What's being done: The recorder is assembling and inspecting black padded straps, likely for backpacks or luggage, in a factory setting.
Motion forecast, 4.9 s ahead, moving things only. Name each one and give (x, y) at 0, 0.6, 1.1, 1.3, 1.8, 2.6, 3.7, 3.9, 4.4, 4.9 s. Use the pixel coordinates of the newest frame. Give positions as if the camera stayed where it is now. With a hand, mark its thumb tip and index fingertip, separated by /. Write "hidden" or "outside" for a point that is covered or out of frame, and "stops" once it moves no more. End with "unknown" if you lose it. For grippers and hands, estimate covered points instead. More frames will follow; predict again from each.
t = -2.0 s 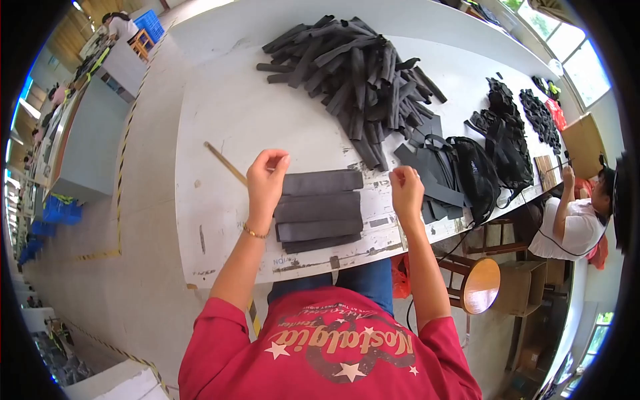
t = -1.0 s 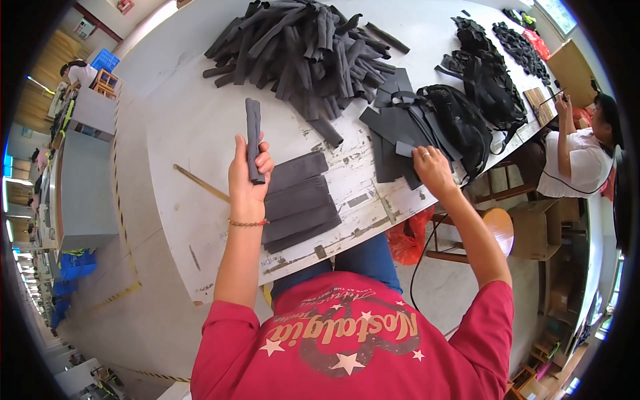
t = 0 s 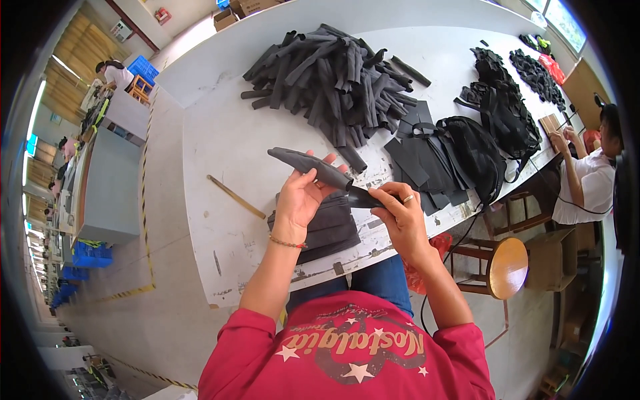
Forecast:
dark gray fabric sleeve: (310, 167) (313, 171) (314, 172) (314, 173) (290, 171) (282, 179) (275, 169) (296, 182) stops
flat black padding strip: (372, 198) (371, 190) (371, 191) (368, 191) (342, 200) (328, 203) (335, 204) hidden hidden hidden
left hand: (312, 167)/(315, 150) (314, 173)/(317, 151) (315, 172)/(318, 149) (316, 173)/(314, 148) (322, 168)/(334, 169) (313, 173)/(338, 182) (304, 162)/(314, 167) (322, 176)/(334, 181) (312, 174)/(320, 176) (296, 162)/(311, 162)
right hand: (377, 211)/(374, 190) (383, 199)/(373, 186) (384, 201)/(372, 187) (374, 200)/(367, 186) (348, 213)/(355, 194) (336, 215)/(336, 205) (353, 228)/(357, 226) (346, 220)/(350, 219) (341, 225)/(347, 222) (345, 216)/(349, 211)

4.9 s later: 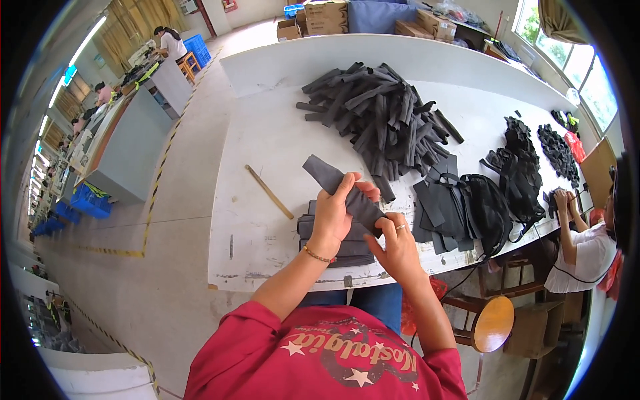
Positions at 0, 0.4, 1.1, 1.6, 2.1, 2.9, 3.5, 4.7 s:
dark gray fabric sleeve: (343, 192) (342, 189) (342, 188) (340, 195) (337, 192) (338, 194) (335, 192) (341, 208)
left hand: (349, 173)/(359, 177) (348, 167)/(352, 173) (356, 173)/(362, 184) (350, 177)/(358, 191) (346, 179)/(358, 200) (350, 186)/(360, 206) (334, 178)/(358, 166) (318, 242)/(310, 224)
right hand: (374, 231)/(380, 226) (372, 236)/(378, 233) (380, 240)/(386, 238) (377, 233)/(382, 232) (373, 227)/(377, 227) (370, 225)/(372, 222) (396, 206)/(386, 205) (359, 245)/(367, 225)

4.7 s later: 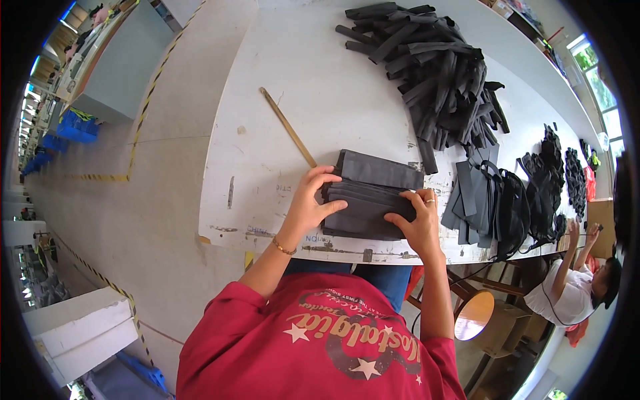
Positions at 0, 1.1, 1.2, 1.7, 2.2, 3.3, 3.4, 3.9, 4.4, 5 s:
dark gray fabric sleeve: (426, 155) (426, 155) (426, 155) (426, 155) (426, 155) (420, 155) (420, 153) (419, 146) (418, 138) (419, 154)
flat black padding strip: hidden hidden hidden hidden (468, 188) (459, 191) (460, 192) (475, 208) (464, 224) (483, 212)
left hand: (345, 205)/(338, 180) (348, 184)/(340, 171) (347, 191)/(339, 177) (371, 179)/(373, 154) (366, 186)/(365, 162) (423, 152)/(410, 147) (421, 150)/(411, 151) (412, 148)/(418, 145) (416, 141)/(422, 139) (424, 152)/(421, 150)
right hand: (390, 218)/(404, 198) (396, 183)/(403, 164) (396, 180)/(399, 165) (374, 185)/(388, 161) (371, 189)/(382, 167) (443, 193)/(447, 192) (449, 194)/(451, 192) (445, 216)/(460, 213) (437, 225)/(449, 209) (456, 208)/(461, 196)

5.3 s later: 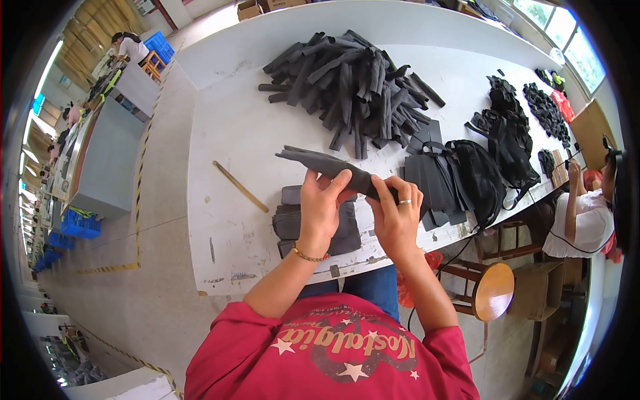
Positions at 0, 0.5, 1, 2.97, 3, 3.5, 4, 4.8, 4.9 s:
dark gray fabric sleeve: (323, 165) (318, 167) (291, 154) (321, 176) (323, 176) (324, 183) (317, 191) stops
flat black padding strip: (376, 191) (351, 197) (337, 193) hidden hidden hidden hidden hidden hidden
left hand: (346, 170)/(341, 165) (329, 161)/(344, 163) (322, 156)/(345, 171) (311, 156)/(329, 156) (314, 158)/(332, 157) (300, 173)/(299, 170) (299, 198)/(294, 182) (305, 193)/(307, 184) (304, 188)/(305, 180)
right hand: (373, 198)/(376, 179) (353, 208)/(357, 194) (349, 209)/(351, 202) (372, 186)/(367, 187) (370, 185)/(364, 189) (359, 171)/(361, 173) (348, 179)/(352, 177) (344, 185)/(344, 180) (347, 183)/(348, 175)

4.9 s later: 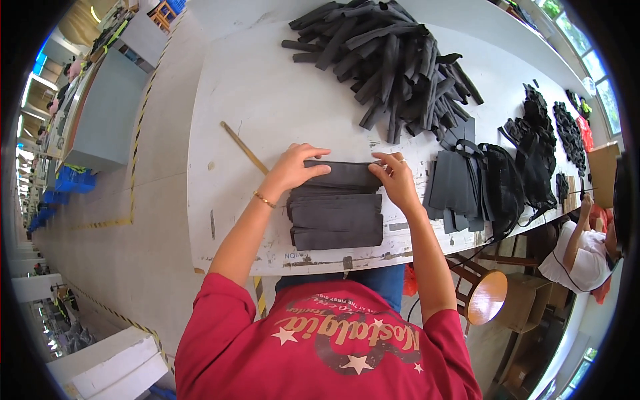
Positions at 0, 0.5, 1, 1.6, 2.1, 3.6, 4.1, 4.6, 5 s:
dark gray fabric sleeve: (394, 124) (378, 140) (375, 139) (360, 145) (371, 157) (331, 135) (347, 165) (345, 167) (340, 166)
flat black padding strip: hidden hidden (428, 180) (412, 213) (413, 204) (378, 193) hidden hidden hidden
left hand: (325, 167)/(327, 157) (380, 134)/(381, 143) (374, 142)/(380, 142) (364, 145)/(368, 147) (378, 154)/(379, 154) (365, 138)/(376, 156) (355, 146)/(374, 145) (357, 162)/(377, 163) (352, 162)/(372, 164)
right hand: (374, 168)/(375, 159) (377, 173)/(376, 174) (422, 190)/(425, 188) (400, 227)/(418, 219) (412, 211)/(419, 203) (389, 223)/(396, 223) (386, 212)/(393, 210) (383, 209)/(389, 207) (378, 208)/(384, 206)

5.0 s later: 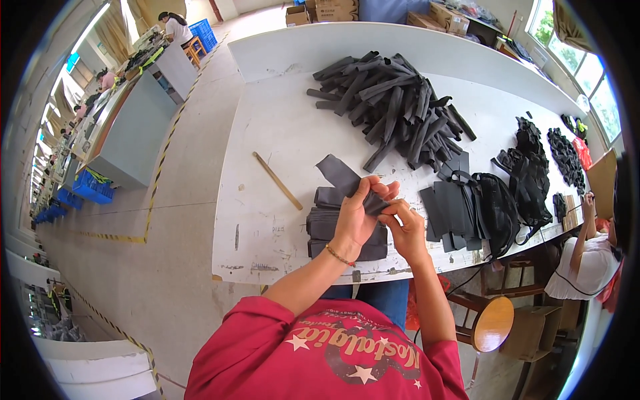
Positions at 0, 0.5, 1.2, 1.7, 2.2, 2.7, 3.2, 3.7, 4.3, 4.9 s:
dark gray fabric sleeve: (352, 184) (330, 176) (348, 182) (353, 187) (353, 194) (350, 202) stops
dark gray fabric sleeve: (379, 155) (379, 155) (379, 155) (379, 155) (379, 155) (379, 155) (402, 163) (379, 173) (381, 181) (365, 171)
flat black padding strip: hidden hidden hidden hidden hidden (433, 208) (427, 212) (411, 219) (410, 214) (394, 217)
left hand: (361, 179)/(376, 181) (321, 160)/(338, 156) (358, 176)/(375, 181) (355, 175)/(372, 179) (332, 181)/(329, 174) (361, 149)/(360, 149) (397, 166)/(393, 167) (373, 168)/(375, 171) (380, 172)/(382, 176) (390, 181)/(400, 182)
right hand: (382, 218)/(387, 215) (418, 218)/(419, 220) (382, 203)/(382, 213) (382, 206)/(381, 209) (383, 191)/(388, 190) (424, 211)/(437, 207) (437, 214)/(436, 208) (405, 231)/(418, 220) (411, 222)/(411, 209) (391, 224)/(404, 207)

